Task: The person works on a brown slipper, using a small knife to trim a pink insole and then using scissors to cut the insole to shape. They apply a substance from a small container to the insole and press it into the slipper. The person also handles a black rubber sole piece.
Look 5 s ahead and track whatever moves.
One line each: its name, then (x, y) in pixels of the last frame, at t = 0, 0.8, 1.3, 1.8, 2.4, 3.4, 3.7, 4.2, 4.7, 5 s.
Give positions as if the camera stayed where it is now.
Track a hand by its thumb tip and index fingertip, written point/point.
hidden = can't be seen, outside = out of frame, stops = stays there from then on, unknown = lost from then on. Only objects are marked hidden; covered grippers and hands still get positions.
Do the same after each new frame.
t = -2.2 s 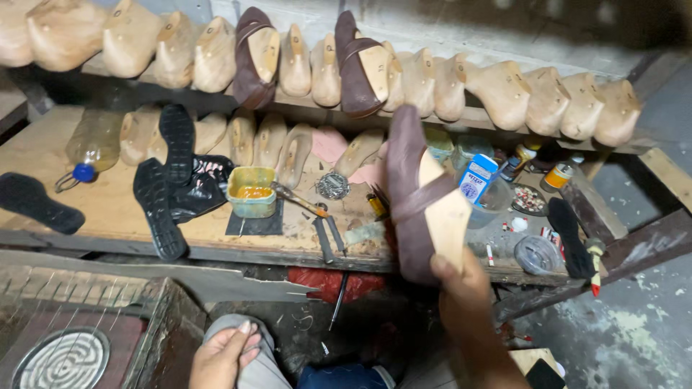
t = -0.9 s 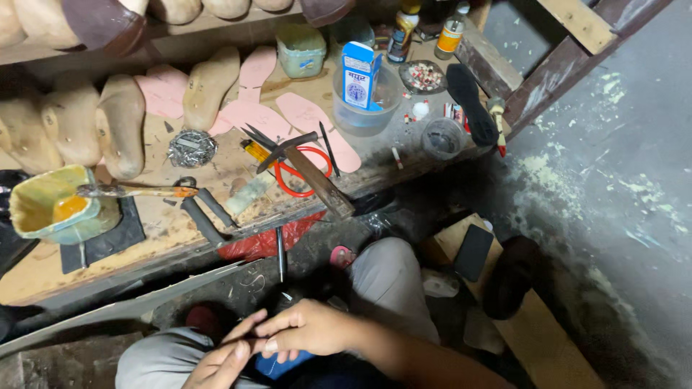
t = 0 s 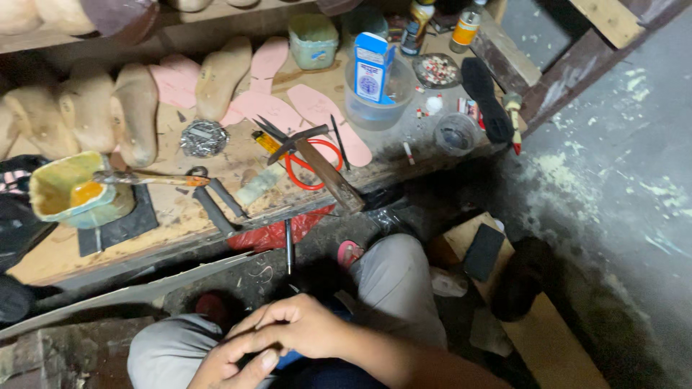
small green tub of yellow glue: (80, 191) (80, 191) (79, 188) (68, 178) (263, 80) (265, 70) stops
wooden-handled glue brush: (149, 178) (149, 178) (151, 176) (157, 175) (339, 214) (315, 273) (369, 221) (387, 144) (384, 131) (386, 144)
pincers with dark grips: (214, 200) (214, 200) (214, 200) (214, 200) (214, 200) (214, 200) (214, 200) (212, 194) (197, 193) (127, 196)
wooden-handled hammer: (322, 168) (322, 168) (322, 168) (322, 168) (322, 168) (322, 168) (322, 168) (329, 143) (334, 130) (335, 133)
left hand: (268, 356)/(282, 338) outside/(380, 352) (132, 210)/(8, 209) (115, 186)/outside (278, 100)/(219, 59) (299, 282)/(311, 273) (263, 272)/(251, 256) (256, 222)/(234, 197) (205, 214)/(178, 197) (134, 223)/(100, 202)
right hand: (252, 335)/(248, 335) (272, 314)/(280, 323) (196, 212)/(188, 190) (184, 192)/(175, 181) (344, 234)/(334, 217) (326, 285)/(315, 280) (349, 240)/(357, 229) (362, 158)/(358, 155) (361, 141)/(358, 144) (367, 151)/(365, 149)

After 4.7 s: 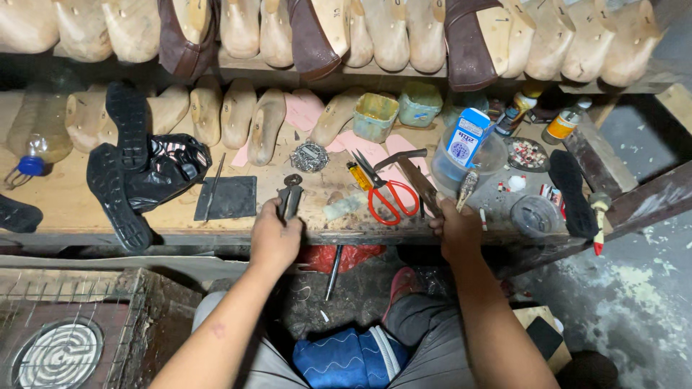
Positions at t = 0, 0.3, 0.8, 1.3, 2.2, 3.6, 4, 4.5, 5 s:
wooden-handled glue brush: (465, 194) (466, 206) (393, 286) (376, 298) (410, 257) (364, 288) (315, 274) (279, 308) (331, 289)
pincers with dark grips: (290, 200) (243, 186) (215, 195) stops
left hand: (294, 219)/(277, 199) (244, 208)/(229, 184) (289, 231)/(283, 217) (315, 241)/(305, 233) (283, 225)/(272, 201) (273, 225)/(268, 222) stops
right hand: (441, 197)/(436, 200) (446, 208)/(443, 205) (396, 285)/(385, 278) (385, 283)/(365, 286) (420, 249)/(402, 249) (369, 275)/(355, 276) (320, 268)/(311, 264) (324, 273)/(316, 280) (334, 284)/(331, 272)

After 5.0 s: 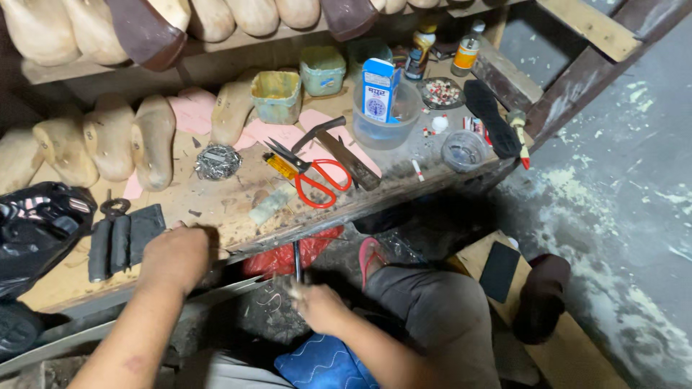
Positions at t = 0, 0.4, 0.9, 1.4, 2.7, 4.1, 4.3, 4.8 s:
wooden-handled glue brush: (294, 290) (270, 311) (245, 336) (355, 255) (234, 331) (315, 249) (317, 250) (315, 262)
left hand: (202, 250)/(199, 248) (206, 247)/(200, 246) (201, 240)/(198, 245) (196, 246)/(193, 242) (198, 249)/(194, 238) (201, 244)/(195, 230) stops
right hand: (293, 284)/(286, 273) (287, 283)/(285, 270) (255, 340)/(246, 322) (347, 249)/(341, 249) (245, 311)/(248, 312) (306, 249)/(305, 256) (311, 250)/(311, 249) (309, 259)/(310, 237)

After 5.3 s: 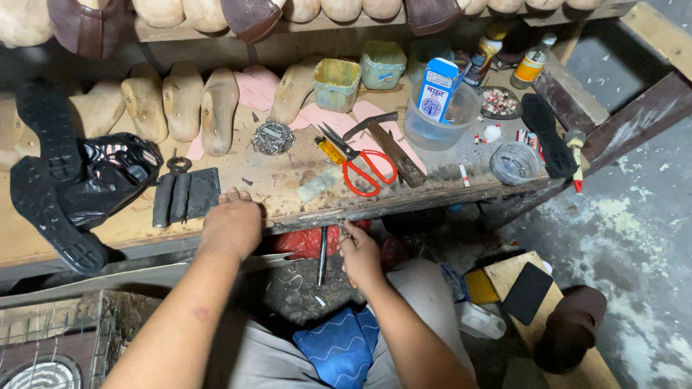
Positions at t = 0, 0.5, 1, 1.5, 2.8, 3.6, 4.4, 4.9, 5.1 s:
wooden-handled glue brush: (347, 249) (361, 262) (375, 261) (382, 173) (365, 161) stops
thin wooden stick: hidden hidden hidden hidden hidden hidden hidden (331, 279) (309, 259)
left hand: (246, 216)/(241, 197) (246, 216)/(241, 199) (247, 216)/(243, 201) (246, 211)/(243, 204) (242, 194)/(240, 187) (258, 205)/(258, 201) (288, 197)/(282, 182) (313, 237)/(312, 239) (306, 258)/(316, 267)
right hand: (341, 235)/(341, 219) (354, 240)/(351, 232) (363, 233)/(358, 236) (375, 186)/(375, 170) (372, 236)/(377, 237) (342, 223)/(342, 207) (336, 195)/(346, 188) (343, 278)/(345, 275) (327, 291)/(323, 285)

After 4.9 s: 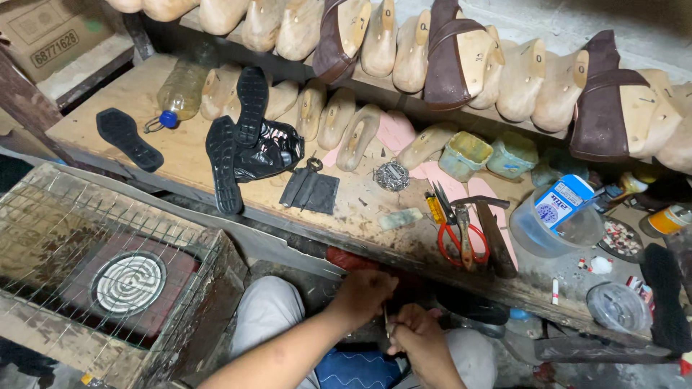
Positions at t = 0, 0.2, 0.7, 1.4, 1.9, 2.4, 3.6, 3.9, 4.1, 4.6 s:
black rubber sole: (251, 106) (251, 106) (250, 103) (270, 152) (340, 262) (343, 263) (333, 354) (552, 321) (484, 259) (352, 275)
thin wooden stick: (386, 321) (376, 293) (380, 334) (423, 326) (438, 336) (462, 351) hidden hidden hidden hidden
left hand: (391, 277)/(388, 278) (377, 292)/(380, 304) (260, 148)/(250, 136) (264, 163)/(231, 123) (286, 185)/(328, 164) (305, 213)/(366, 202) (329, 359)/(345, 343) (236, 207)/(285, 205) (245, 205)/(305, 198) (285, 246)/(304, 239)
right hand: (395, 326)/(397, 324) (377, 329)/(375, 321) (371, 320)/(373, 320) (401, 309)/(402, 309) (383, 335)/(376, 312) (396, 319)/(389, 303) (358, 378)/(337, 355) (592, 362)/(547, 278) (395, 376)/(395, 319) (379, 312)/(349, 298)

